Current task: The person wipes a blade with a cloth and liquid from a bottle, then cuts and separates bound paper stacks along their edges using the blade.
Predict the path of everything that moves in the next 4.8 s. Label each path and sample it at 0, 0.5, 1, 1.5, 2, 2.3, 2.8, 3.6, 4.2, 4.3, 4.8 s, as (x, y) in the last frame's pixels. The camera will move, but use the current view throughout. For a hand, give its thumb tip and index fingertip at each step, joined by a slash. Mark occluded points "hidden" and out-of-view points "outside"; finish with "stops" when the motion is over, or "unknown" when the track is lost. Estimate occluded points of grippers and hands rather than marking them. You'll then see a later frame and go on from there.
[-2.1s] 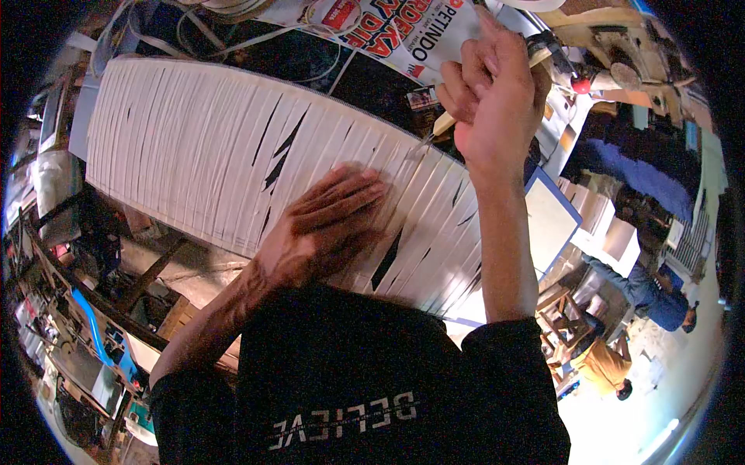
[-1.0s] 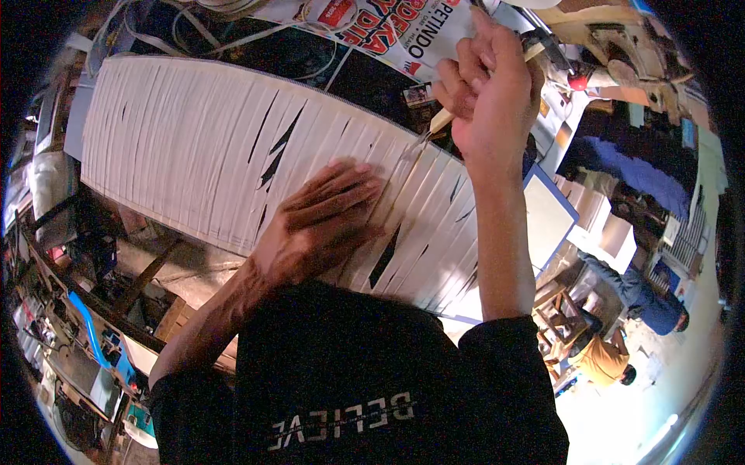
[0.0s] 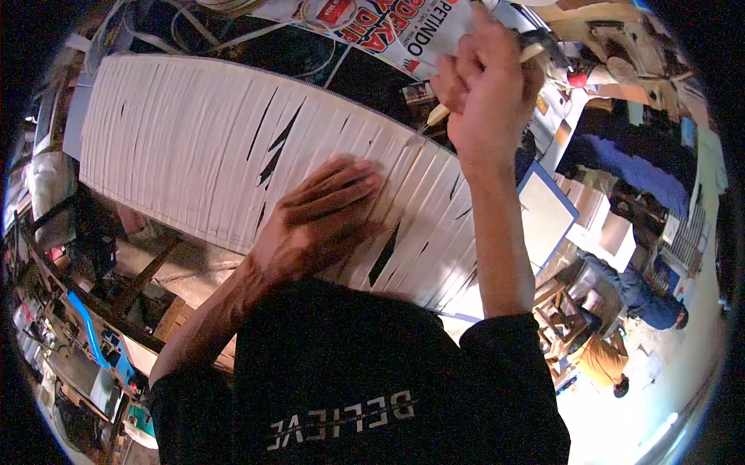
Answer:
cream-yellow utility knife: (475, 86) (470, 80) (445, 82) (492, 89) (448, 71) (455, 68) (470, 73) (449, 65) (466, 51) (485, 51) (430, 60)
left hand: (367, 232)/(379, 205) (361, 231)/(376, 206) (358, 228)/(377, 212) (346, 237)/(361, 191) (346, 242)/(364, 191) (346, 243)/(364, 190) (331, 214)/(348, 187) (332, 213)/(346, 186) (329, 211)/(346, 186) (324, 213)/(342, 188) (315, 212)/(337, 190)
right hand: (486, 17)/(475, 44) (500, 23)/(480, 44) (415, 131)/(453, 97) (515, 25)/(523, 85) (434, 2)/(428, 42) outside/(448, 40) outside/(479, 29) outside/(452, 39) outside outside outside/(404, 5)

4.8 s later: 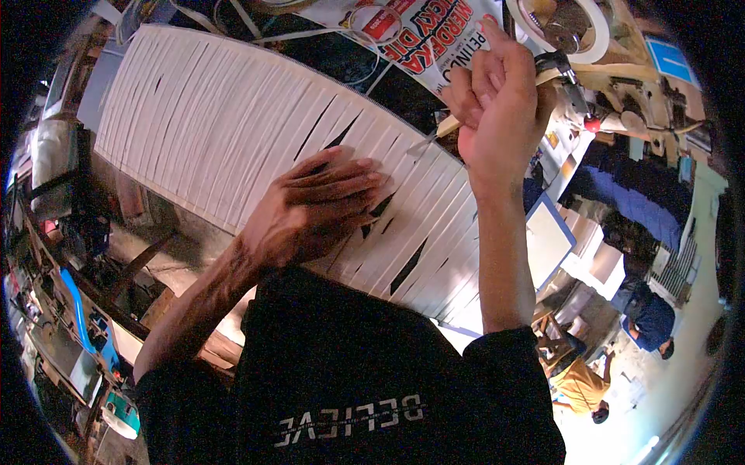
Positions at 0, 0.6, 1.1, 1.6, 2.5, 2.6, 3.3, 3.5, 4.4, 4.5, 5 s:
cream-yellow utility knife: (491, 103) (472, 90) (480, 99) (474, 94) (466, 70) (501, 75) (461, 180) (469, 165) (537, 247) (541, 226) (607, 178)
left hand: (353, 220)/(377, 202) (350, 214)/(374, 195) (345, 206)/(363, 182) (349, 207)/(362, 184) (348, 204)/(366, 181) (342, 207)/(364, 180) (341, 244)/(378, 195) (331, 239)/(373, 184) (324, 246)/(365, 185) (326, 247)/(367, 183) (324, 252)/(359, 203)
right hand: (501, 33)/(479, 50) (478, 25)/(475, 58) (494, 21)/(502, 82) (485, 20)/(492, 72) (472, 15)/(463, 36) (509, 10)/(495, 34) (402, 169)/(445, 183) (435, 156)/(467, 164) (547, 246)/(594, 231) (559, 225)/(597, 213) (622, 116)/(598, 147)

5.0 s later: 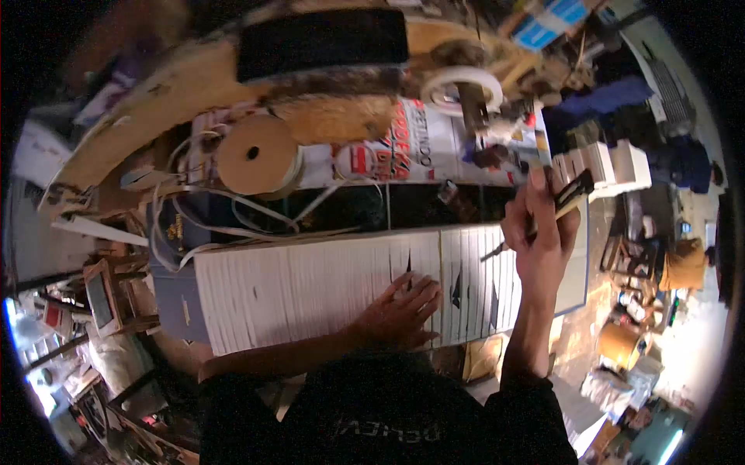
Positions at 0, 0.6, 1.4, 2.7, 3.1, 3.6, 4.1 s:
cream-yellow utility knife: (539, 219) (476, 212) (452, 201) (444, 192) (452, 189) (439, 188) (458, 199)
left hand: (435, 333)/(437, 292) (426, 337)/(434, 299) (425, 337)/(433, 300) (423, 336)/(433, 300) (419, 334)/(422, 303) (421, 337)/(418, 311) (418, 338)/(420, 309)
right hand: (530, 176)/(528, 205) (479, 171)/(460, 189) (440, 165)/(424, 180) (427, 161)/(419, 182) (444, 154)/(423, 149) (425, 151)/(411, 153) (477, 148)/(446, 152)

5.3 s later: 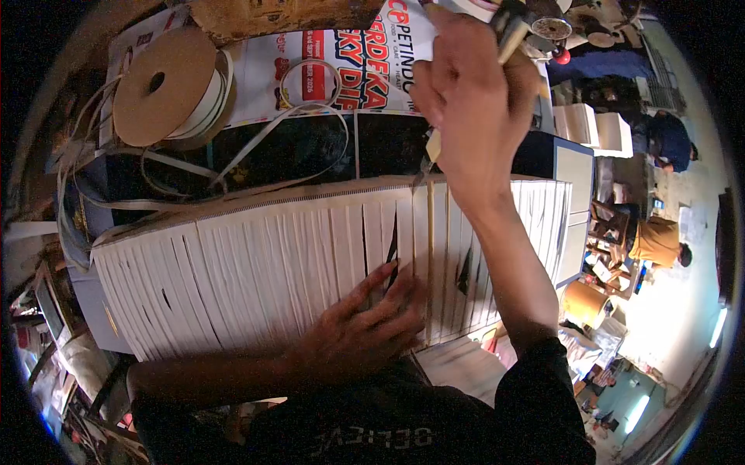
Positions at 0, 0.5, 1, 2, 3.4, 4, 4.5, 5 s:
cream-yellow utility knife: (466, 99) (497, 152) (444, 117) (453, 141) (420, 150) (410, 136) (401, 115) (444, 131)
left hand: (411, 340)/(415, 303) (406, 335)/(418, 294) (404, 336)/(421, 298) (402, 334)/(429, 304) (399, 340)/(426, 314) (396, 343)/(423, 315) (395, 342)/(420, 314) (381, 339)/(400, 307)
right hand: (443, 33)/(409, 38) (513, 41)/(437, 55) (434, 50)/(393, 33) (448, 30)/(371, 20) (439, 29)/(347, 17) (383, 59)/(324, 45) (432, 55)/(381, 78) (487, 5)/(396, 24)

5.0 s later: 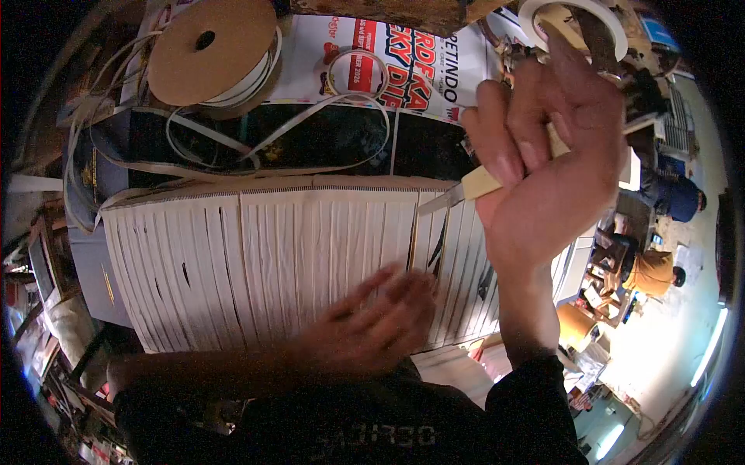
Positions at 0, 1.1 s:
cream-yellow utility knife: (536, 158) (463, 117)
left hand: (404, 335)/(428, 305) (380, 339)/(398, 300)
right hand: (590, 70)/(518, 58) (477, 38)/(423, 32)

